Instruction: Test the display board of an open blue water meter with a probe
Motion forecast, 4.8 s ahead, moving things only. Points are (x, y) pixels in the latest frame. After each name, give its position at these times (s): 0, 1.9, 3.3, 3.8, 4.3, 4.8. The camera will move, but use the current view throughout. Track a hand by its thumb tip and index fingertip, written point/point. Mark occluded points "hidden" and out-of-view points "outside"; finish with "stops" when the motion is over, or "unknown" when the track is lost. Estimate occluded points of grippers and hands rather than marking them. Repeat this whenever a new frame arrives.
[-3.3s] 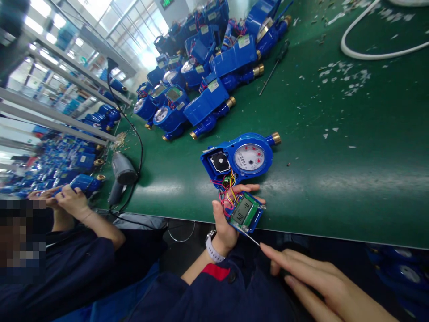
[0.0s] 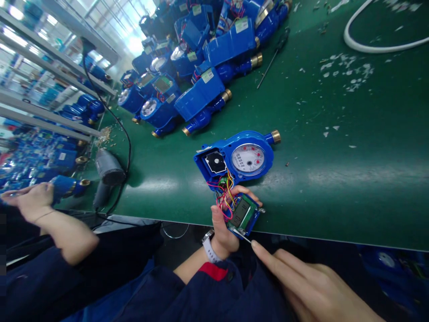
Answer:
green LCD display board in blue holder: (244, 215) (242, 217) (237, 216) (235, 214) (236, 213) (243, 216)
thin metal probe screwdriver with dark handle: (249, 241) (255, 245) (242, 237) (252, 250) (248, 238) hidden
left hand: (212, 204)/(249, 193) (210, 203)/(244, 193) (206, 209)/(240, 195) (203, 201)/(239, 192) (204, 203)/(238, 191) (211, 206)/(247, 194)
right hand: (303, 277)/(256, 247) (308, 272)/(259, 254) (282, 261)/(243, 243) (265, 269)/(247, 255) (303, 272)/(253, 241) (280, 265)/(237, 228)

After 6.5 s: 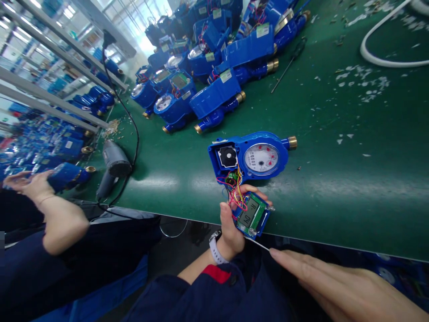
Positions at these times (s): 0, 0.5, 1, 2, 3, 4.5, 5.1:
thin metal probe screwdriver with dark handle: hidden hidden (261, 242) hidden (267, 236) hidden (248, 235)

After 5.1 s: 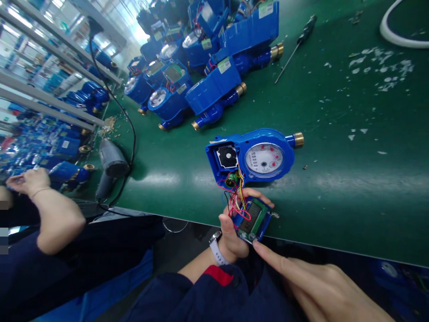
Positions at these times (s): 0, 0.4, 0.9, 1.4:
thin metal probe screwdriver with dark handle: (249, 241) (253, 247) (265, 254) (253, 243)
left hand: (219, 213)/(260, 197) (219, 206)/(262, 198) (223, 206)/(266, 198) (224, 212)/(267, 200)
right hand: (269, 276)/(251, 234) (281, 271)/(250, 246) (290, 269)/(262, 254) (290, 270)/(256, 250)

